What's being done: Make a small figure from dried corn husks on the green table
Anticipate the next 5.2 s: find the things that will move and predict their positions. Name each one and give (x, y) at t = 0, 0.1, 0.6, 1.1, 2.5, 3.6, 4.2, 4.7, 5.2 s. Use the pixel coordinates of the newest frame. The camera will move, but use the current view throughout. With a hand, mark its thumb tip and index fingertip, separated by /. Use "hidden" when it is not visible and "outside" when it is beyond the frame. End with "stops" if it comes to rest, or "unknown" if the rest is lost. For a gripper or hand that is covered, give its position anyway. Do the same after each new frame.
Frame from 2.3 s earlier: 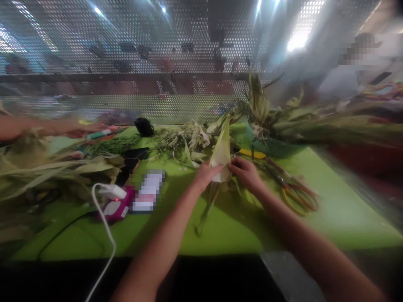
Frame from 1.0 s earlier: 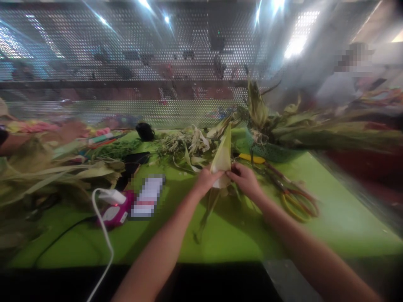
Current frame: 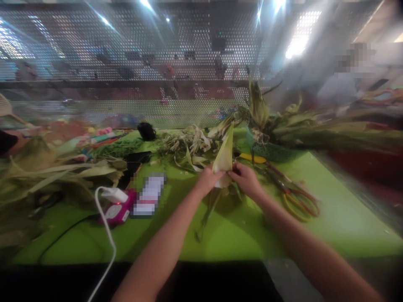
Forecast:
pale green corn husk: (224, 158) (225, 157) (225, 156) (225, 156) (228, 157) (216, 156) (135, 149) (182, 152) (226, 155)
left hand: (226, 172)/(225, 168) (226, 171)/(225, 168) (226, 170)/(224, 167) (225, 170)/(223, 170) (225, 171)/(226, 166) (206, 157)/(205, 153) (137, 154)/(136, 156) unknown
right hand: (229, 173)/(232, 175) (229, 172)/(231, 175) (228, 172)/(230, 173) (229, 172)/(230, 172) (231, 173)/(231, 174) (239, 165)/(240, 168) (254, 156)/(256, 160) (236, 164)/(238, 165) (229, 171)/(233, 167)

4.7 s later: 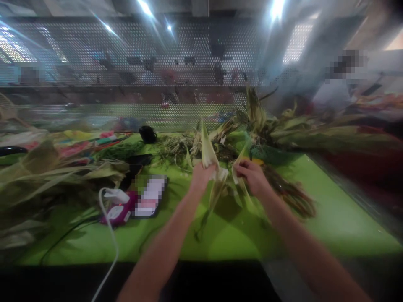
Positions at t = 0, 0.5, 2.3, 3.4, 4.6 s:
pale green corn husk: (182, 154) (225, 157) (204, 151) (225, 157) (223, 155)
right hand: (234, 166)/(236, 167) (228, 172)/(232, 169) (241, 165)/(243, 168) (228, 172)/(231, 169) (242, 165)/(244, 168)

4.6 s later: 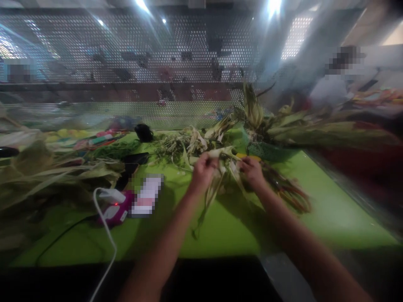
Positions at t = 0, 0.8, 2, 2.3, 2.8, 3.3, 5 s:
pale green corn husk: (220, 153) (222, 153) (227, 153) (226, 152) (218, 155) (179, 143) (229, 156)
left hand: (215, 158)/(213, 160) (221, 166)/(220, 166) (222, 167)/(222, 169) (224, 166)/(222, 169) (211, 155)/(209, 158) (188, 150)/(187, 153) unknown
right hand: (239, 163)/(241, 165) (222, 171)/(224, 170) (225, 170)/(226, 171) (224, 170)/(226, 170) (232, 165)/(235, 168) (231, 163)/(234, 165) (227, 167)/(225, 160)

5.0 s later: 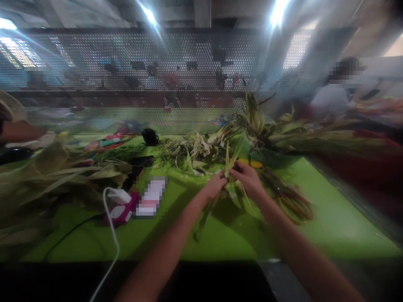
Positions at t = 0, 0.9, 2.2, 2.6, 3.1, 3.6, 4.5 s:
pale green corn husk: (231, 161) (231, 159) (235, 160) (214, 157) (215, 160) (210, 162) (207, 154)
right hand: (229, 171)/(227, 164) (229, 171)/(230, 170) (230, 171)/(233, 171) (226, 173)/(226, 168) (224, 174)/(223, 179) (224, 175)/(222, 180) (222, 177)/(224, 179)

